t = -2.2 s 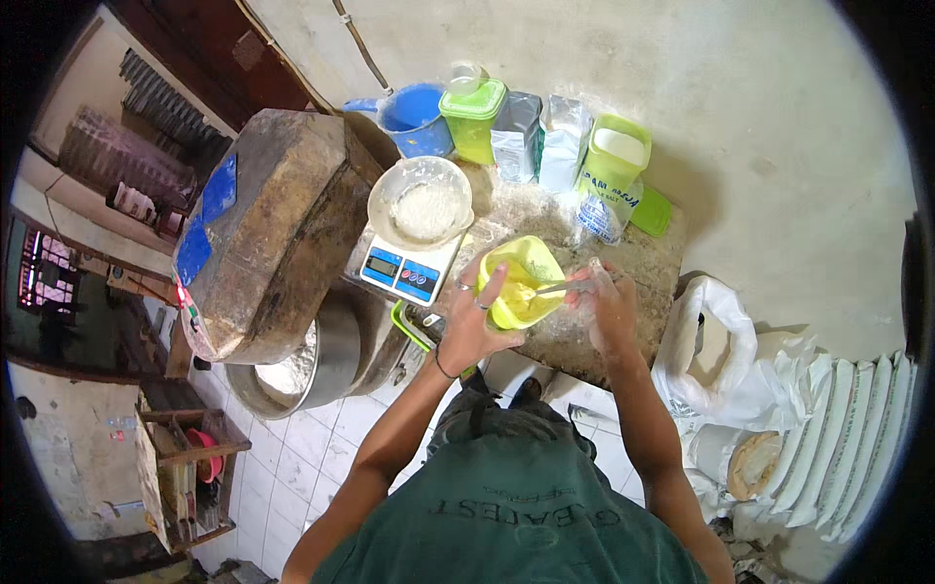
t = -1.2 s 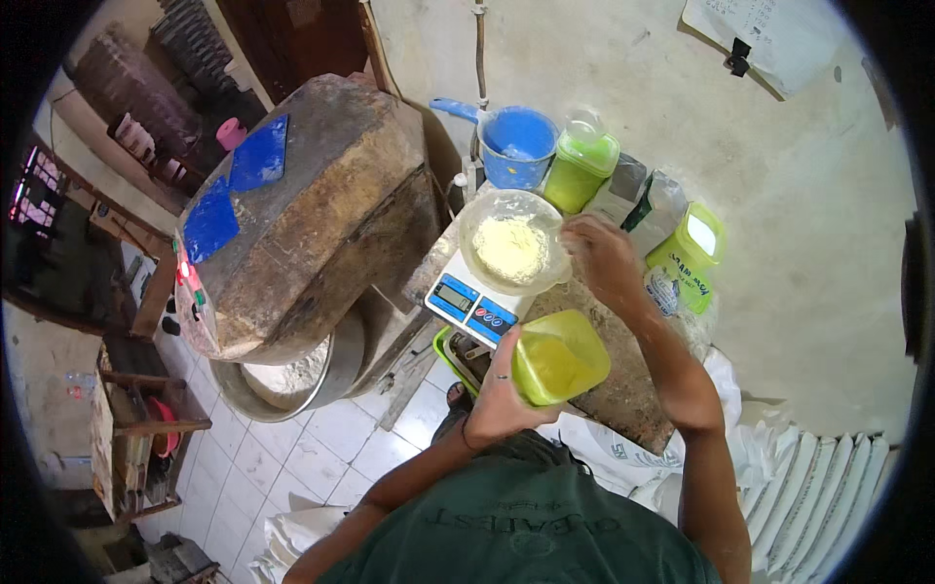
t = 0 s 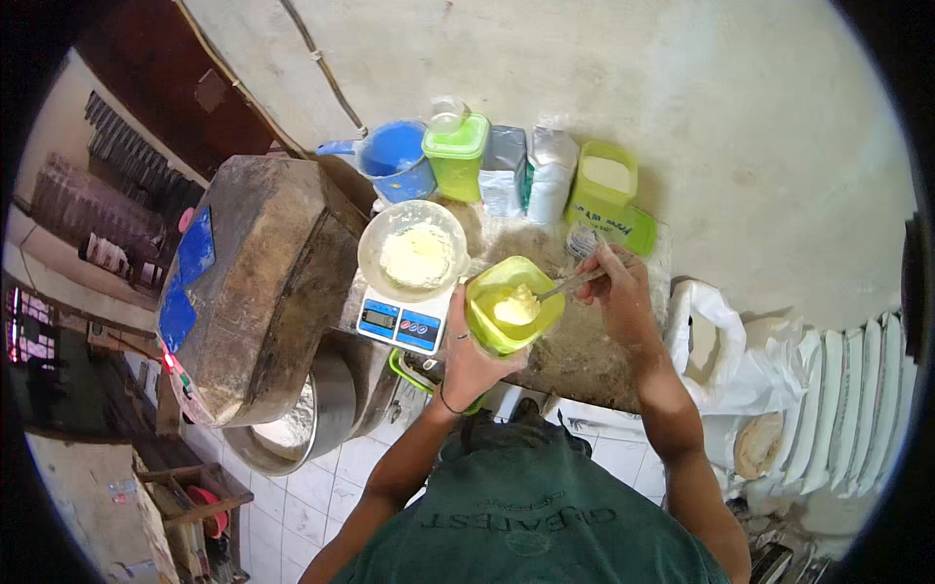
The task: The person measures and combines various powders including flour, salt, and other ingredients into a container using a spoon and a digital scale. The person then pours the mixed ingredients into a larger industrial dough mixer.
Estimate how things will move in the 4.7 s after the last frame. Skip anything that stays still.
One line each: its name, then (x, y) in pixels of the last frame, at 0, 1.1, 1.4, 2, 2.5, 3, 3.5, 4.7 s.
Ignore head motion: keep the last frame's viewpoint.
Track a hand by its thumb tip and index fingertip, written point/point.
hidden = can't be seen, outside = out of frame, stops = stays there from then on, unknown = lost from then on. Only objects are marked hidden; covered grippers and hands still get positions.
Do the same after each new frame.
lime-green plastic container of yellow powder: (514, 304) (520, 317) (552, 318) (517, 295) (509, 317) (530, 309) (535, 303) (513, 300)
metal spoon: (552, 291) (564, 306) (567, 309) (567, 272) (561, 292) (555, 311) (563, 301) (524, 260)
left hand: (528, 347)/(458, 282) (524, 365)/(495, 291) (544, 359)/(548, 299) (532, 338)/(453, 276) (520, 352)/(468, 307) (540, 354)/(534, 298) (542, 349)/(524, 292) (525, 344)/(478, 278)
right hand: (605, 247)/(591, 265) (534, 303)/(536, 298) (584, 290)/(570, 305) (617, 230)/(603, 250) (445, 225)/(451, 220) (567, 309)/(567, 312) (602, 267)/(588, 281) (563, 237)/(561, 248)

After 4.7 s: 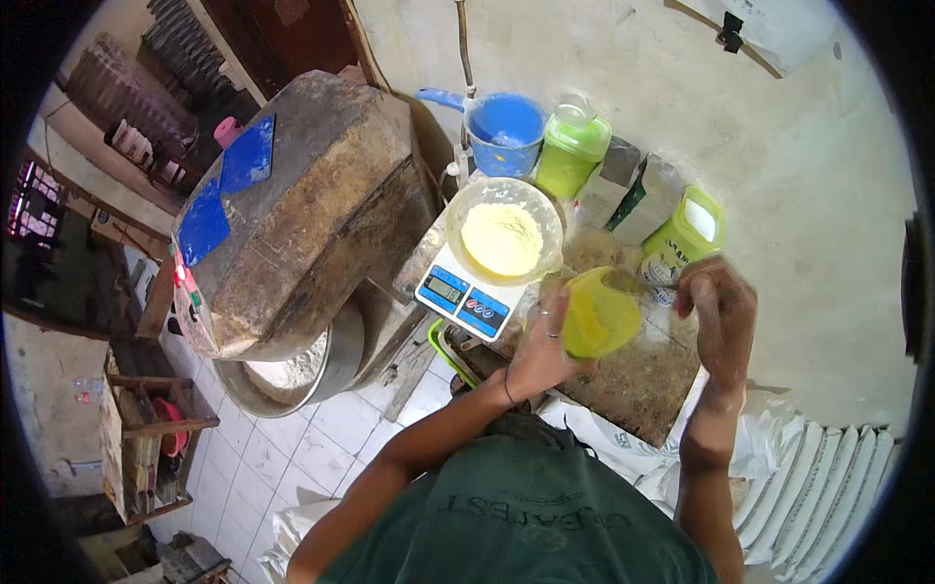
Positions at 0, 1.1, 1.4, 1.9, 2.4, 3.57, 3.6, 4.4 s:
lime-green plastic container of yellow powder: (598, 312) (584, 311) (587, 314) (605, 318) (587, 338) (456, 335) (456, 336) (450, 388)
metal spoon: (650, 286) (647, 268) (651, 282) (657, 307) (645, 272) (541, 274) (535, 284) (579, 232)
left hand: (594, 357)/(572, 281) (590, 349)/(534, 285) (590, 357)/(549, 289) (605, 357)/(572, 290) (590, 376)/(553, 300) (488, 377)/(392, 304) (488, 376)/(390, 302) (470, 425)/(419, 359)
right hand: (693, 279)/(686, 287) (709, 244)/(690, 252) (595, 193)/(588, 206) (716, 292)/(699, 303) (713, 266)/(692, 271) (624, 240)/(605, 256) (616, 249)/(597, 267) (634, 238)/(616, 236)

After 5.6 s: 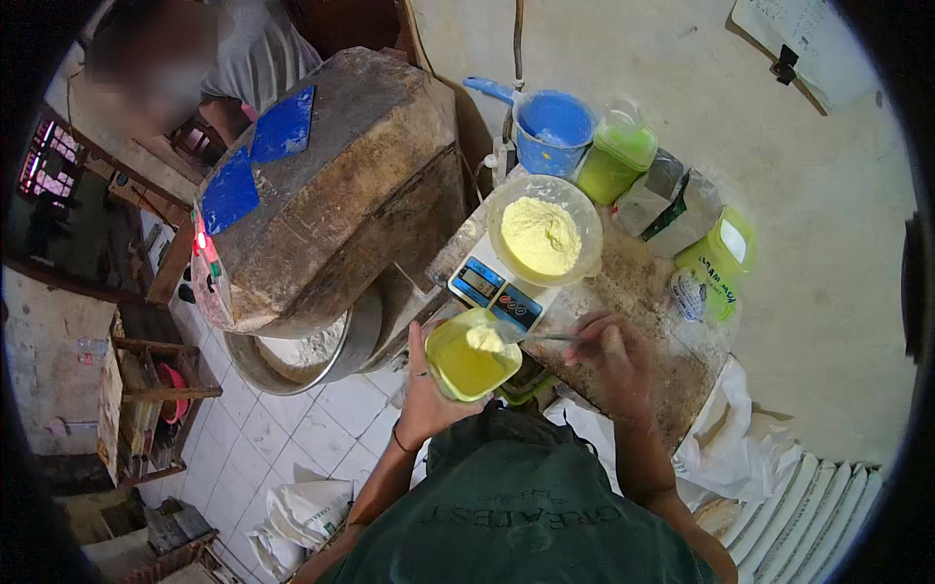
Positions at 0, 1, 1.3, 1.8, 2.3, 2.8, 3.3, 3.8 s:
lime-green plastic container of yellow powder: (472, 355) (456, 364) (455, 361) (471, 361) (468, 365) (473, 369) (483, 375) (463, 364)
metal spoon: (535, 336) (594, 257) (594, 256) (519, 350) (597, 305) (501, 368) (484, 367) (591, 269)
left hand: (493, 397)/(412, 318) (474, 403)/(395, 332) (474, 400)/(394, 329) (487, 406)/(412, 327) (485, 407)/(408, 328) (490, 410)/(409, 342) (492, 417)/(422, 350) (478, 408)/(397, 333)
right hand: (608, 329)/(587, 339) (644, 262)/(629, 260) (651, 260)/(633, 259) (615, 331)/(587, 344) (677, 307)/(655, 309) (533, 367)/(531, 369) (516, 361)/(507, 365) (652, 271)/(634, 276)

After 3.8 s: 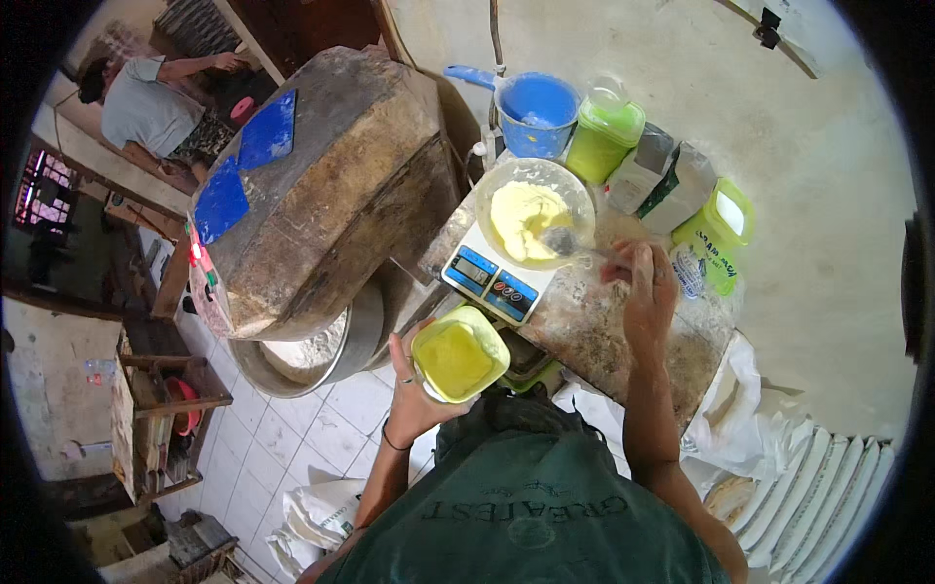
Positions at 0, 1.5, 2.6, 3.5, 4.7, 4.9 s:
lime-green plastic container of yellow powder: (459, 355) (483, 367) (475, 361) (486, 371) stops
metal spoon: (581, 250) (486, 366) (511, 368) (491, 364) (489, 377) (485, 372)
left hand: (478, 399)/(390, 328) (496, 405)/(444, 329) (489, 403)/(423, 321) (496, 410)/(432, 337) (503, 414)/(466, 335) (507, 418)/(475, 336)
right hand: (644, 248)/(626, 254) (521, 364)/(512, 365) (556, 364)/(552, 369) (536, 355)/(523, 359) (506, 381)/(507, 378) (499, 379)/(502, 368)

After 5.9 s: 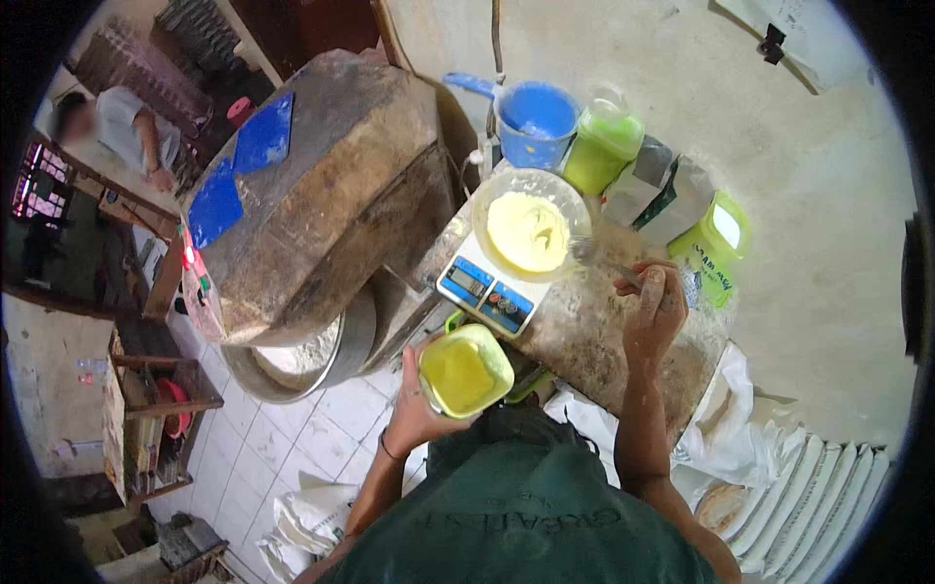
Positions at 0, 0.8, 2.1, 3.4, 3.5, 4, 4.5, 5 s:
lime-green plastic container of yellow powder: (465, 371) (494, 389) (754, 271) (740, 271) stops
metal spoon: (611, 264) (519, 389) (763, 257) stops
translucent plastic bowl: (532, 225) (532, 225) (532, 225) (433, 276) (386, 331) (265, 359) (277, 380) (277, 352)
left hand: (481, 415)/(409, 333) (507, 435)/(474, 351) (536, 443)/(531, 413) (378, 503)/(380, 500) (374, 516)/(379, 512) (336, 512)/(343, 508) (330, 512)/(339, 509) (310, 496)/(318, 494)
right hand: (661, 275)/(640, 283) (561, 378)/(557, 381) (741, 297)/(778, 270) (495, 320)/(484, 321) (448, 368)/(443, 370) (288, 365)/(289, 354) (293, 370)/(292, 367) (277, 372)/(279, 363)

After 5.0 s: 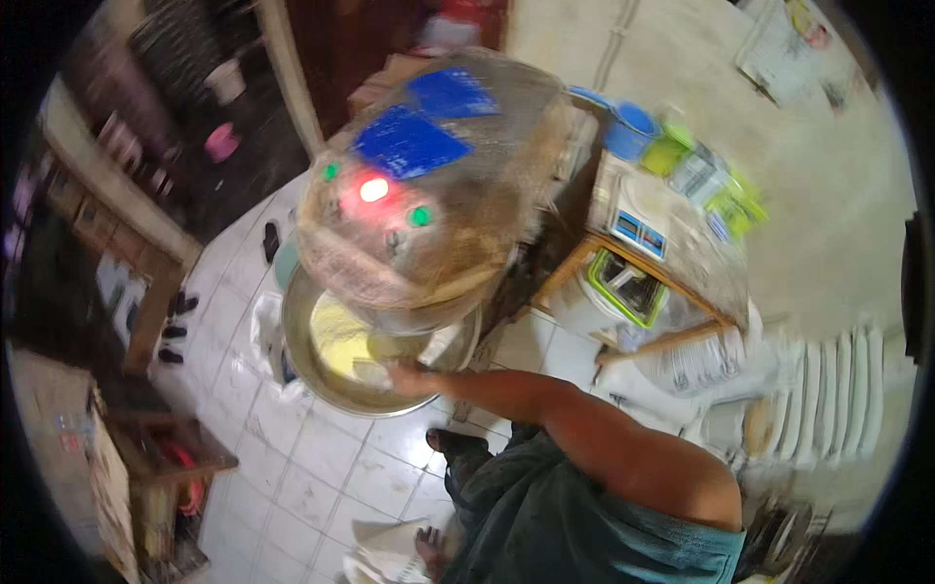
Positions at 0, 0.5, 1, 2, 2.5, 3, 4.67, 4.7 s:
metal spoon: (756, 211) (756, 211) (756, 211) (763, 214) (767, 201) (790, 197) (735, 245) (735, 245)
translucent plastic bowl: (392, 350) (663, 210) (659, 191) stops
clear salt bag with blue print: (723, 219) (723, 219) (723, 219) (722, 228) (716, 233) (716, 235) (711, 240) (708, 242)
left hand: (416, 530)/(418, 526) (448, 469)/(443, 467) (550, 416)/(534, 410) (712, 212)/(714, 215) (715, 220)/(721, 217) (711, 249)/(698, 195) (697, 234)/(706, 233) (694, 236)/(704, 235)
right hand: (392, 375)/(387, 367) (687, 250)/(684, 243) (706, 235)/(712, 214) (768, 207)/(765, 206) (772, 187)/(767, 194) (802, 190)/(796, 195) (787, 162)/(790, 156) (791, 144)/(795, 137)

